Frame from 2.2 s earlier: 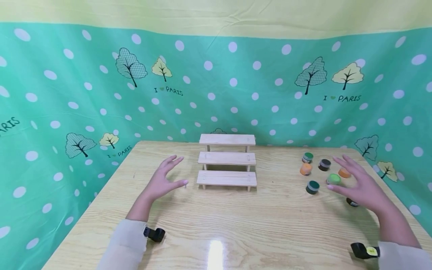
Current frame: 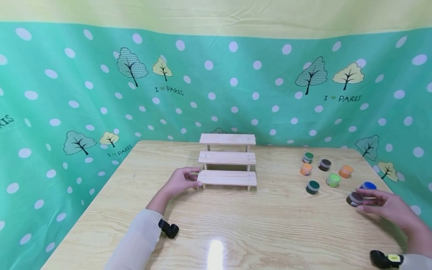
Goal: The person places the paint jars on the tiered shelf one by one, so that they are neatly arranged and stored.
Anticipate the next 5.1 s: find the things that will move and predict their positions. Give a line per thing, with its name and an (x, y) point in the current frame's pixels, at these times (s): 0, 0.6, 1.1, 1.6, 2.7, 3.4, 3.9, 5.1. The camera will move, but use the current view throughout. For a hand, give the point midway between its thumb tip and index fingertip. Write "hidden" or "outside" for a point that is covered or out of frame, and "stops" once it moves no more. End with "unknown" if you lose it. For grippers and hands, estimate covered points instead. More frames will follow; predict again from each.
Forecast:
brown paint jar: (354, 200) (353, 199) (348, 196) (342, 187) (310, 177) (284, 166) (271, 158) (239, 142)
right hand: (357, 201) (356, 200) (350, 197) (345, 188) (311, 177) (285, 165) (270, 158) (237, 141)

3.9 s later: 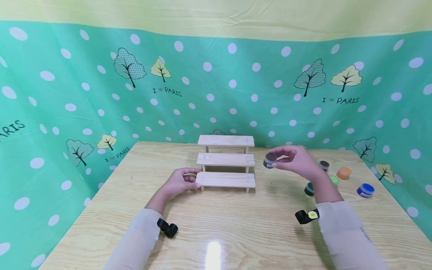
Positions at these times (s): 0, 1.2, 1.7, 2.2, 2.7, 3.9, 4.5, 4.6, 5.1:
brown paint jar: (270, 160) (238, 145) (225, 140) (218, 137) (212, 137) stops
right hand: (269, 160) (236, 144) (223, 139) (215, 135) (209, 135) (214, 134) (218, 140) (220, 141) (227, 149)

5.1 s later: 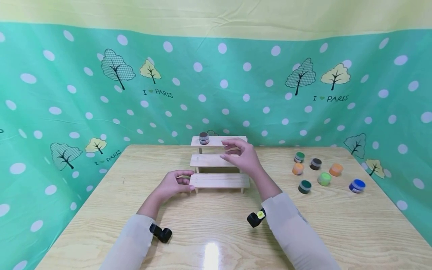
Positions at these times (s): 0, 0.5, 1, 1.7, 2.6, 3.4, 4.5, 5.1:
dark green paint jar: (305, 187) (305, 187) (305, 187) (305, 187) (305, 187) (305, 187) (300, 185) (290, 177)
right hand: (220, 149) (232, 156) (252, 160) (267, 164) (295, 171) (307, 180) (299, 183) (289, 176)

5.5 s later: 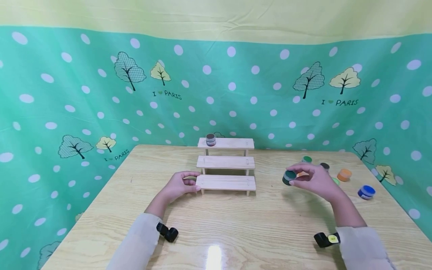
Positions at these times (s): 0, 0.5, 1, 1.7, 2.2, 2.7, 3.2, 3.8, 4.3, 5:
dark green paint jar: (289, 178) (279, 173) (267, 165) (253, 153) (241, 146) (233, 142) (228, 140) stops
right hand: (288, 177) (278, 172) (265, 165) (250, 152) (238, 146) (229, 141) (224, 138) (225, 138) (228, 139) (234, 144)

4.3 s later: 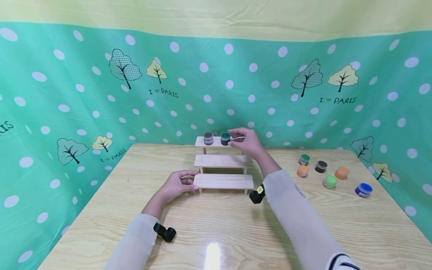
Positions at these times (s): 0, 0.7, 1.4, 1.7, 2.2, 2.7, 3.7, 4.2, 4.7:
right hand: (226, 138) (232, 142) (243, 153) (253, 156) (268, 160) (287, 163) (328, 175) (333, 181) (330, 181)

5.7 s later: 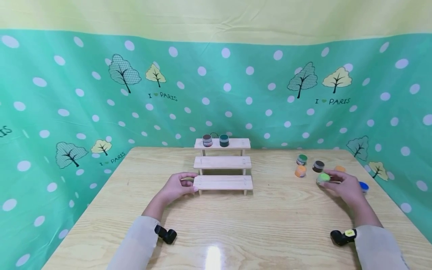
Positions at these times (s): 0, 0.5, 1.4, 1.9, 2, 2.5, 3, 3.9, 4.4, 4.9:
light green paint jar: (323, 179) (314, 173) (289, 164) (273, 159) (271, 158) (261, 147) (252, 140) (242, 139) stops
right hand: (321, 177) (313, 171) (288, 163) (272, 158) (269, 157) (259, 146) (249, 138) (240, 138) (240, 137) (246, 137)

